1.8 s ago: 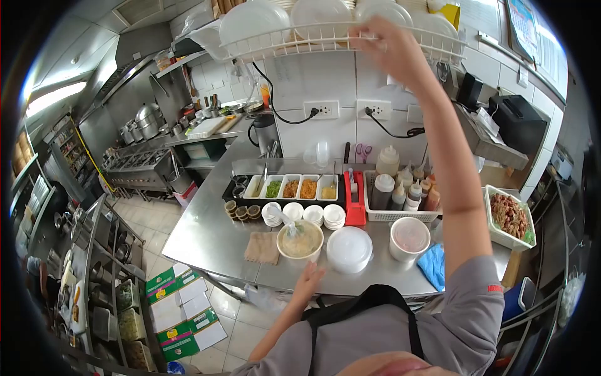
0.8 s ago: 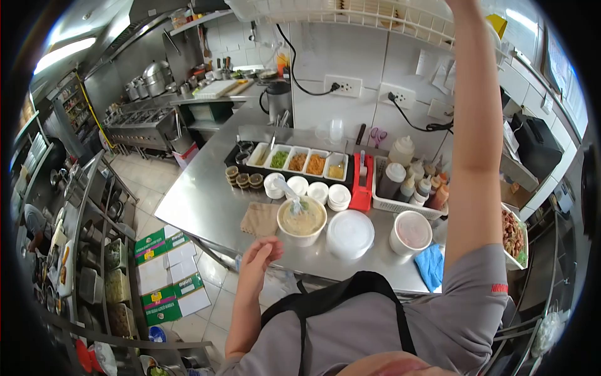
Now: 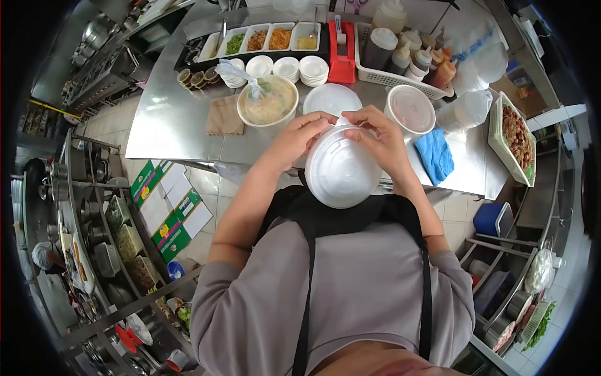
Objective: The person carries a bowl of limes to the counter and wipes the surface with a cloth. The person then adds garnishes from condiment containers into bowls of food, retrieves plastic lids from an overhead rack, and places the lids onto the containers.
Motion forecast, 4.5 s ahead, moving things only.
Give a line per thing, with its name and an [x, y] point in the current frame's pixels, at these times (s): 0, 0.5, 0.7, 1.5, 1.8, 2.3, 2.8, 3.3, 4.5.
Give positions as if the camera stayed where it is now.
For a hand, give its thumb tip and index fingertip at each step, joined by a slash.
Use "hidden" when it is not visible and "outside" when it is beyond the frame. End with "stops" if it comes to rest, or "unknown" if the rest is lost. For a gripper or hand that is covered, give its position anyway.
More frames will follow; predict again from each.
stack of clear plastic lids: [343, 167] [348, 174] [349, 176] [354, 185] [351, 188] [321, 162] [290, 173] [313, 173] [320, 178]
clear round plastic lid: hidden hidden hidden hidden hidden [367, 189] [331, 109] stops
left hand: [325, 118]/[337, 123] [342, 124]/[342, 134] [345, 125]/[341, 136] [353, 141]/[352, 144] [357, 146]/[356, 147] [299, 123]/[297, 125] [257, 137]/[259, 138] [292, 131]/[293, 134] [308, 134]/[306, 136]
right hand: [347, 134]/[345, 118] [356, 146]/[355, 129] [359, 148]/[357, 134] [367, 147]/[373, 143] [371, 156]/[377, 152] [387, 188]/[390, 167] [346, 84]/[353, 72] [315, 145]/[307, 130] [328, 142]/[330, 141]

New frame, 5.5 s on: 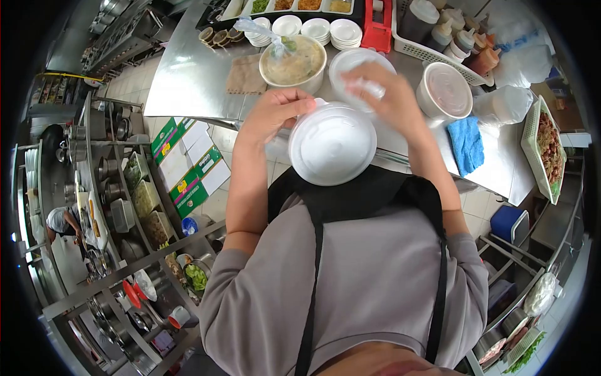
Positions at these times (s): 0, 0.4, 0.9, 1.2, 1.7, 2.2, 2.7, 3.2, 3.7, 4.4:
clear round plastic lid: hidden hidden hidden hidden [399, 126] [362, 76] [371, 72] [371, 72] hidden hidden
clear round plastic lid: hidden hidden hidden hidden hidden hidden hidden [353, 170] [362, 70] [368, 70]
left hand: [311, 103]/[313, 106] [315, 100]/[318, 106] [320, 101]/[321, 106] [327, 109]/[327, 111] [301, 106]/[302, 108] [302, 106]/[305, 108] [310, 96]/[311, 102] [319, 99]/[320, 101] [314, 104]/[319, 102] [311, 105]/[318, 103]
right hand: [353, 86]/[347, 69] [345, 117]/[331, 98] [347, 123]/[338, 111] [343, 117]/[345, 112] [449, 76]/[438, 81] [383, 40]/[384, 37] [338, 115]/[334, 103] [369, 125]/[373, 123] [386, 39]/[390, 40] [341, 125]/[337, 113]

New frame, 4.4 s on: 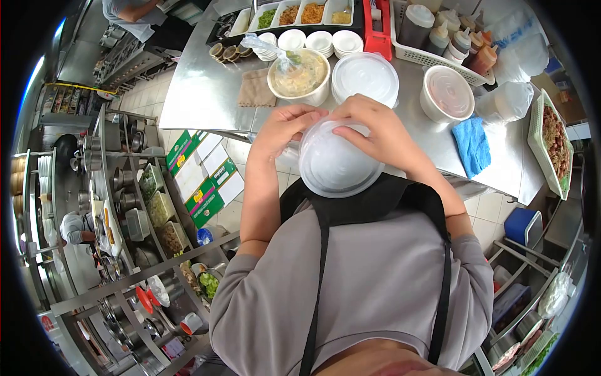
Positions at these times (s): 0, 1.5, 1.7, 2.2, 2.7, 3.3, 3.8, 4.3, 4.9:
stack of clear plastic lids: [341, 156] [350, 143] [351, 144] [355, 148] [340, 153] [339, 159] [334, 151] [333, 149] [337, 152]
clear round plastic lid: hidden hidden hidden hidden [375, 177] [363, 81] [363, 79] hidden hidden
clear round plastic lid: hidden hidden hidden hidden hidden hidden [376, 130] [363, 79] [365, 78]
left hand: [315, 115]/[322, 113] [335, 107]/[337, 108] [336, 109]/[339, 110] [342, 117]/[343, 117] [329, 121]/[332, 120] [308, 130]/[310, 132] [314, 120]/[322, 121] [305, 116]/[318, 110] [306, 116]/[324, 113]
right hand: [342, 131]/[337, 120] [348, 117]/[352, 103] [350, 117]/[353, 105] [349, 121]/[349, 114] [383, 125]/[384, 124] [382, 47]/[385, 46] [380, 82]/[376, 77] [382, 52]/[385, 45] [343, 119]/[339, 115]

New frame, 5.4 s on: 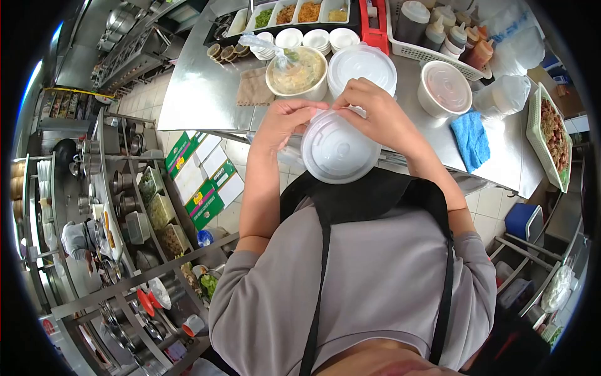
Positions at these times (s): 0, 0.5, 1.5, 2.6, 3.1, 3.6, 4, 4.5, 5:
stack of clear plastic lids: [341, 146] [343, 145] [346, 145] [344, 145] [345, 145] [346, 148] [350, 155] [334, 149] [345, 155]
clear round plastic lid: hidden hidden hidden hidden hidden hidden hidden [388, 117] [362, 72]
left hand: [314, 109]/[322, 105] [315, 101]/[321, 104] [323, 108]/[327, 105] [313, 104]/[319, 107] [321, 105]/[324, 110] [326, 111]/[327, 110] [336, 117]/[340, 118] [297, 122]/[296, 122] [313, 118]/[315, 120]
right hand: [345, 113]/[344, 109] [334, 114]/[336, 108] [336, 111]/[333, 105] [334, 117]/[336, 111] [336, 114]/[339, 108] [337, 114]/[342, 106] [345, 125]/[347, 120] [422, 60]/[418, 61] [377, 41]/[378, 37]

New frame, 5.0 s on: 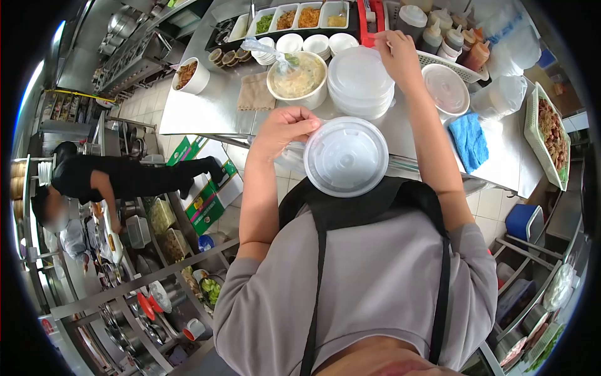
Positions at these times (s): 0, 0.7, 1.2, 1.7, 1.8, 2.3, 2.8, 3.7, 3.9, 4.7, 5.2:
stack of clear plastic lids: [346, 157] [364, 153] [358, 153] [332, 151] [331, 151] [345, 142] [357, 149] [363, 163] [361, 166] [362, 78] [355, 78]
clear round plastic lid: hidden hidden [369, 154] [364, 69] [361, 75] [364, 74] [364, 74] [364, 74] [364, 74] hidden hidden
left hand: [314, 120]/[316, 123] [337, 109]/[339, 115] [339, 110]/[339, 114] [294, 116]/[296, 121] [296, 113]/[298, 119] [301, 104]/[309, 108] [309, 108]/[318, 113] [332, 129]/[332, 135] [327, 131]/[327, 137] [316, 71]/[324, 73] [338, 86]/[329, 93]
right hand: [375, 45]/[376, 41] [354, 119]/[357, 114] [366, 125]/[373, 124] [379, 33]/[379, 36] [375, 37]/[377, 37] [343, 107]/[335, 99] [353, 109]/[344, 101] [344, 137]/[345, 128] [350, 141]/[354, 134] [382, 32]/[380, 35] [355, 52]/[367, 40]

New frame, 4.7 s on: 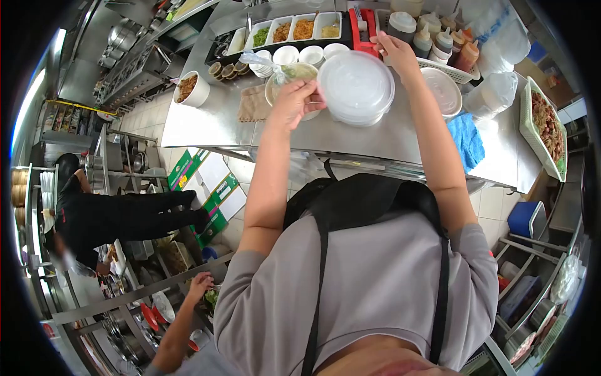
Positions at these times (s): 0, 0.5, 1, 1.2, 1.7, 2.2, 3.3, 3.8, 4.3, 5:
stack of clear plastic lids: [355, 86] [349, 86] [351, 85] [354, 85] [359, 91] [364, 145] hidden hidden hidden hidden
left hand: [311, 81]/[318, 82] [332, 94]/[325, 102] [341, 89]/[331, 92] [346, 91]/[336, 84] [351, 109]/[335, 86] [343, 127]/[343, 108] unknown
right hand: [373, 39]/[371, 43] [347, 61]/[359, 48] [358, 70]/[360, 51] [369, 63]/[370, 50] [410, 70]/[395, 51] [388, 115]/[369, 98] unknown

